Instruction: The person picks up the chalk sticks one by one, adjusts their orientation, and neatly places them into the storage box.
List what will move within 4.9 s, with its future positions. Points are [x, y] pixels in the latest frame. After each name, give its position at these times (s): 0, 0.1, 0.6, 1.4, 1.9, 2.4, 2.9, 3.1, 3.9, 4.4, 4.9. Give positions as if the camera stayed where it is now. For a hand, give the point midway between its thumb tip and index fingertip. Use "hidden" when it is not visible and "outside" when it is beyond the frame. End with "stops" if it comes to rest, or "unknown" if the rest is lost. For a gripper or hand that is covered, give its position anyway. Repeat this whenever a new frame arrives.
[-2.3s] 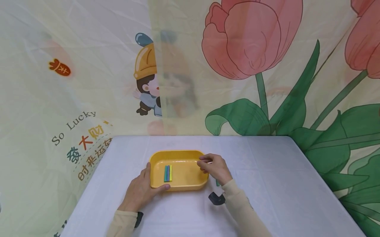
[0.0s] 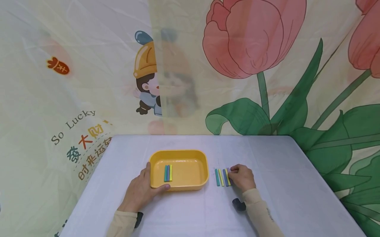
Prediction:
purple chalk stick: [230, 175] [230, 175] [230, 174] [230, 173] [230, 173] [227, 172] [222, 171] [216, 170] [208, 166] [201, 164] [192, 164]
right hand: [230, 173] [230, 173] [229, 172] [229, 172] [229, 172] [226, 170] [220, 169] [215, 167] [206, 162] [198, 160] [189, 160]

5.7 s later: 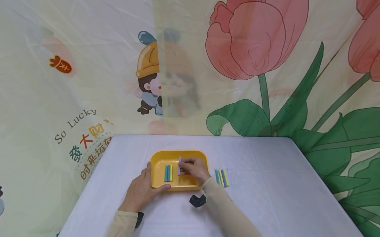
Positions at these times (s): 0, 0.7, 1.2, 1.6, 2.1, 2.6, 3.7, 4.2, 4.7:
purple chalk stick: [179, 167] [176, 172] stops
right hand: [178, 163] [174, 170] [172, 171] [172, 171] [176, 168] [184, 164] [207, 157] [218, 163] [225, 174]

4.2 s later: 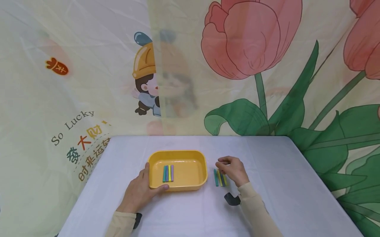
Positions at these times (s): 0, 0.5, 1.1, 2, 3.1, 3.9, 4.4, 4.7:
yellow chalk stick: [225, 178] [225, 178] [225, 177] [224, 175] [225, 175] [222, 174] [217, 169] [213, 166]
right hand: [216, 163] [223, 173] [225, 175] [224, 173] [224, 173] [221, 172] [215, 167] [212, 164]

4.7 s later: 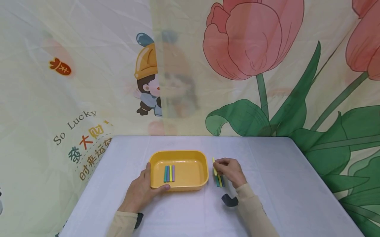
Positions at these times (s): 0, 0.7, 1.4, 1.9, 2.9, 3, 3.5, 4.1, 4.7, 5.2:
yellow chalk stick: [214, 167] [207, 163] [192, 160] [185, 162] [176, 172] stops
right hand: [213, 164] [205, 161] [191, 159] [183, 161] [174, 170] [174, 170] [174, 171] [176, 171] [186, 168] [200, 164]

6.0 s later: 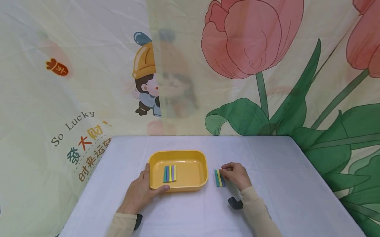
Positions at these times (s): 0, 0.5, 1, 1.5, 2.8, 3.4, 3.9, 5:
blue chalk stick: [223, 178] [222, 178] [222, 177] [221, 176] [218, 173] [211, 168] [202, 166] [184, 164]
right hand: [220, 171] [222, 175] [221, 176] [220, 175] [217, 171] [209, 164] [200, 162] [183, 161]

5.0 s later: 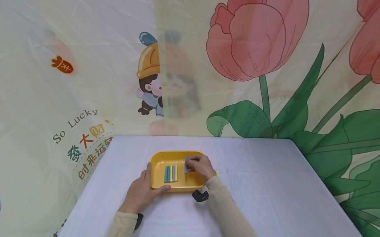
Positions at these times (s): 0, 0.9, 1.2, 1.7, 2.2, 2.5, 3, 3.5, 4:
blue chalk stick: [186, 165] [178, 171] stops
right hand: [184, 161] [177, 169] [176, 169] [177, 169] [179, 168] [182, 165] [197, 162] [214, 167] [219, 176]

